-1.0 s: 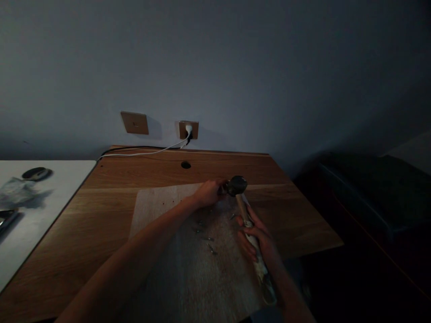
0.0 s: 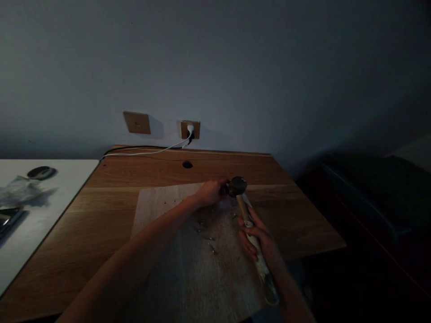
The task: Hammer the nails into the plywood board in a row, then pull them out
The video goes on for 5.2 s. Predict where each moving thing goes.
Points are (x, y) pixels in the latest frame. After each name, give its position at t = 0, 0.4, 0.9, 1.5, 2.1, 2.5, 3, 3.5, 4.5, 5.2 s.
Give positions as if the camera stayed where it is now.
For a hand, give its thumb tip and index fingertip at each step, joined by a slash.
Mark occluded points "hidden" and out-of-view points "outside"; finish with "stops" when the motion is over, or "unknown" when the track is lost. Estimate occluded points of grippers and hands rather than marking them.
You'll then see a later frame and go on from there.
small metal nail: (235, 215) (235, 215) (235, 215) (235, 215) (235, 215) (235, 215) (235, 215) (235, 215) hidden (220, 191)
left hand: (224, 196)/(231, 184) (224, 196)/(231, 185) (224, 196)/(230, 186) (224, 196)/(231, 187) (224, 196)/(231, 184) (224, 196)/(231, 186) (223, 196)/(231, 184) (224, 196)/(231, 185) (238, 220)/(241, 208) (215, 193)/(222, 191)
right hand: (244, 227)/(239, 205) (245, 226)/(241, 205) (245, 226)/(240, 205) (245, 227)/(240, 205) (243, 227)/(236, 206) (244, 227)/(239, 204) (243, 227)/(238, 205) (244, 227)/(240, 203) (251, 223)/(248, 201) (251, 221)/(246, 210)

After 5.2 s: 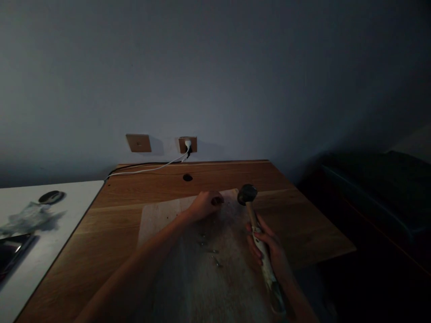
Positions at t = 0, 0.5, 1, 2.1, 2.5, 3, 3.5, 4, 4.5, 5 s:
hammer with pale patterned handle: (260, 243) (259, 242) (257, 243) (245, 245) (244, 246) (244, 246) (242, 247) (244, 247) (249, 241) (249, 241)
small metal nail: (202, 236) (202, 236) (202, 236) hidden hidden hidden hidden hidden hidden (209, 198)
left hand: (217, 204)/(223, 201) (214, 208)/(220, 205) (216, 206)/(222, 204) (215, 207)/(222, 193) (215, 206)/(222, 194) (215, 206)/(223, 192) (213, 206)/(222, 195) (213, 207)/(221, 193) (213, 227)/(216, 224) (204, 205)/(209, 202)
right hand: (253, 230)/(248, 219) (252, 231)/(245, 215) (249, 232)/(243, 214) (237, 234)/(229, 220) (237, 234)/(228, 220) (237, 234)/(227, 218) (236, 235)/(227, 218) (236, 234)/(226, 220) (242, 230)/(236, 212) (244, 230)/(235, 215)

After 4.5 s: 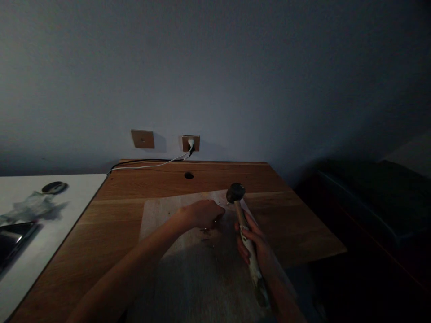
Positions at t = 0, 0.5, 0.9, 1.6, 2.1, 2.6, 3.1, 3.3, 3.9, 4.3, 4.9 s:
hammer with pale patterned handle: (247, 239) (248, 238) (245, 240) (245, 240) (238, 245) (238, 246) (237, 247) (237, 247) (239, 245) stops
small metal nail: hidden (210, 196) (212, 197) (213, 202) (211, 200) hidden hidden hidden hidden (215, 205) hidden
small metal nail: (205, 230) (205, 230) (205, 230) (205, 230) (205, 230) (205, 230) (205, 230) (205, 230) hidden hidden (205, 205)
left hand: (212, 224)/(216, 222) (204, 203)/(209, 201) (206, 204)/(211, 202) (208, 208)/(212, 206) (209, 207)/(214, 196) (209, 206)/(215, 196) (207, 206)/(215, 197) (207, 206)/(215, 197) (206, 210)/(210, 200) (202, 237)/(206, 232) (200, 214)/(206, 214)
right hand: (241, 228)/(236, 210) (243, 227)/(234, 213) (238, 227)/(232, 213) (238, 228)/(229, 215) (232, 232)/(222, 214) (230, 234)/(223, 216) (230, 234)/(222, 216) (230, 234)/(222, 216) (233, 233)/(225, 216) (235, 230)/(229, 213) (235, 230)/(229, 214)

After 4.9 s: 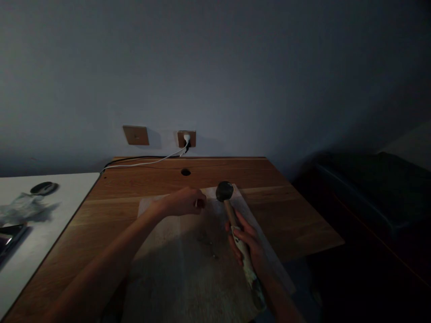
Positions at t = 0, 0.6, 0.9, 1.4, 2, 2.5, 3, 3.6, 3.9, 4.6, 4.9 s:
hammer with pale patterned handle: (240, 240) (238, 238) (236, 238) (227, 247) (226, 247) (227, 247) (227, 247) (225, 248) (230, 243) (234, 240) (234, 240)
small metal nail: (203, 232) (203, 232) (203, 232) (203, 232) (203, 232) (203, 232) (203, 232) (203, 232) (203, 232) (194, 208) (191, 199)
left hand: (197, 211)/(204, 211) (196, 203)/(201, 202) (195, 204)/(202, 203) (194, 204)/(203, 193) (193, 204)/(202, 196) (193, 204)/(202, 195) (193, 204)/(203, 194) (193, 204)/(202, 194) (196, 208)/(199, 200) (189, 215)/(192, 216) (184, 205)/(186, 208)
right hand: (233, 227)/(227, 210) (232, 227)/(226, 213) (232, 228)/(224, 212) (220, 233)/(211, 216) (219, 234)/(211, 215) (219, 234)/(211, 213) (218, 234)/(212, 213) (217, 235)/(210, 215) (223, 231)/(217, 213) (228, 228)/(223, 213) (228, 228)/(221, 218)

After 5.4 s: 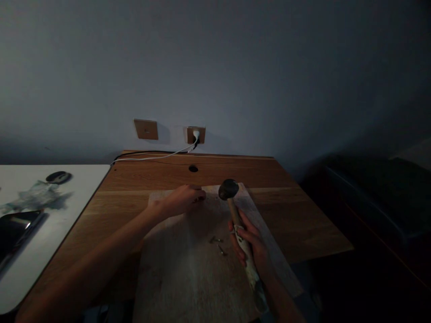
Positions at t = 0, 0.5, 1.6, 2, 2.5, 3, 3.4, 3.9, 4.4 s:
hammer with pale patterned handle: (242, 239) (232, 241) (224, 244) (235, 238) stops
small metal nail: (212, 240) (212, 240) (212, 240) (212, 240) (204, 224) (197, 210) (192, 200) stops
left hand: (199, 201)/(202, 204) (193, 202)/(201, 195) (193, 204)/(202, 192) (198, 214)/(204, 206) (204, 234)/(207, 230) (207, 236)/(211, 235) (188, 208)/(193, 207) (186, 202)/(194, 202) (188, 203)/(196, 202)
right hand: (236, 226)/(229, 213) (225, 227)/(216, 211) (218, 231)/(210, 219) (231, 224)/(224, 221) (230, 225)/(226, 215) (231, 225)/(225, 215) (230, 225)/(224, 220) stops

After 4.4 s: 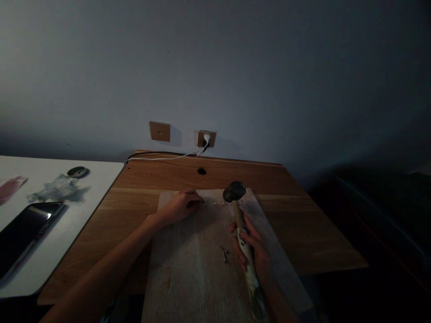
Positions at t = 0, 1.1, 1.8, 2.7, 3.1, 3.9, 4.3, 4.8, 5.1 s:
hammer with pale patterned handle: (244, 244) (226, 247) (225, 247) (256, 248) (262, 249) (225, 234) (219, 236) (220, 237) (222, 239)
small metal nail: (226, 251) hidden hidden hidden hidden (191, 201) stops
left hand: (197, 204)/(204, 204) (192, 206)/(203, 195) (191, 205)/(204, 196) (213, 232)/(222, 223) (226, 250)/(227, 258) (187, 206)/(192, 204) (187, 207)/(195, 205) (188, 206)/(194, 198) (186, 207)/(193, 200)
right hand: (240, 229)/(233, 223) (215, 236)/(208, 218) (214, 236)/(208, 219) (246, 233)/(238, 223) (252, 236)/(243, 224) (213, 218)/(206, 212) (209, 222)/(203, 207) (210, 223)/(202, 216) (211, 225)/(204, 211)

